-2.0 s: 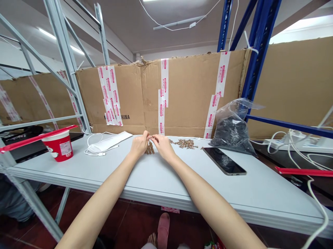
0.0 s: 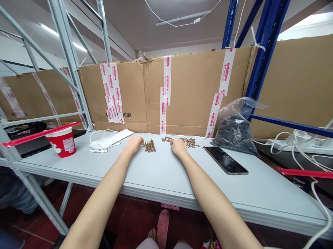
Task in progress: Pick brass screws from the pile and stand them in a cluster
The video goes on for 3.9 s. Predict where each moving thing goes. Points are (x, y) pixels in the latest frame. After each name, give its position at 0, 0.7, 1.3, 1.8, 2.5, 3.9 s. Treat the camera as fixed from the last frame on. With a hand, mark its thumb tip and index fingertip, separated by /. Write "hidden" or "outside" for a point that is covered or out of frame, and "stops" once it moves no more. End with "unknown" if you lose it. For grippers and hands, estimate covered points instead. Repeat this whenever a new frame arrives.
small brass screw: (143, 143) (143, 144) (136, 142) (138, 144) stops
left hand: (141, 143)/(142, 144) (143, 143)/(143, 143) (135, 141)/(137, 141) (138, 143)/(138, 143) stops
right hand: (174, 145)/(171, 145) (170, 145)/(168, 144) (169, 146)/(166, 146) (169, 147)/(166, 148) stops

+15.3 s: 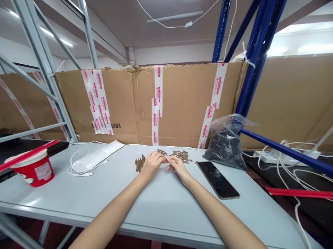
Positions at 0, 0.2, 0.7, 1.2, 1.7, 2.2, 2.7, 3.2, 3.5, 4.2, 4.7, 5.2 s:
left hand: (165, 161)/(166, 160) (164, 160)/(166, 160) (165, 162)/(166, 162) (144, 143)/(145, 143) (144, 144)/(145, 144) (147, 146)/(149, 146) (170, 168)/(168, 164) (166, 161)/(165, 160) (164, 161)/(167, 160) (159, 161)/(164, 161) (164, 162)/(164, 162) (164, 162)/(163, 162)
right hand: (167, 158)/(166, 161) (167, 158)/(164, 162) (168, 157)/(167, 163) (161, 171)/(158, 169) (153, 166)/(149, 165) (157, 168)/(154, 170) (168, 160)/(169, 158) (168, 160)/(169, 157) (168, 161)/(170, 158) (168, 162)/(174, 160) stops

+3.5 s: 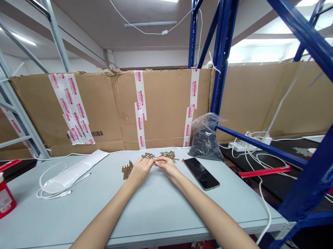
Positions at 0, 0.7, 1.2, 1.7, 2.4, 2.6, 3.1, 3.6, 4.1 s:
left hand: (152, 164)/(154, 163) (146, 164)/(152, 164) (151, 165)/(152, 165) (152, 165)/(151, 165) (149, 165)/(151, 165) (150, 165)/(150, 165) (147, 164)/(150, 163) (152, 166)/(148, 168) (151, 164)/(149, 167)
right hand: (155, 163)/(157, 160) (154, 165)/(161, 162) (155, 165)/(162, 161) (155, 164)/(162, 162) (155, 165)/(162, 161) (154, 165)/(161, 160) (152, 164)/(152, 172) (152, 162)/(153, 171) (153, 161)/(156, 169)

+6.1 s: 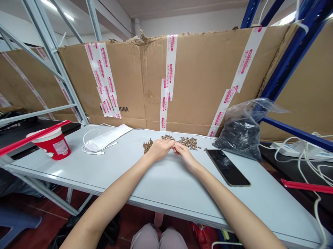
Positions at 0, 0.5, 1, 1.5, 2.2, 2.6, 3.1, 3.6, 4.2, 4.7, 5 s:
small brass screw: (174, 145) (174, 145) (175, 143) (175, 143) (175, 143) (174, 144) (142, 144) (143, 147) stops
left hand: (174, 145)/(171, 147) (174, 146)/(170, 147) (174, 145)/(175, 144) (173, 142)/(172, 146) (172, 143)/(176, 143) (171, 144)/(174, 147) (140, 142)/(142, 143) (142, 146)/(143, 146) (142, 146)/(143, 146) (142, 144)/(141, 143) (141, 139)/(139, 139)
right hand: (175, 143)/(176, 152) (176, 143)/(178, 153) (177, 142)/(178, 151) (176, 142)/(175, 149) (176, 143)/(175, 148) (174, 145)/(172, 151) (171, 149)/(170, 153) (170, 152)/(169, 155) stops

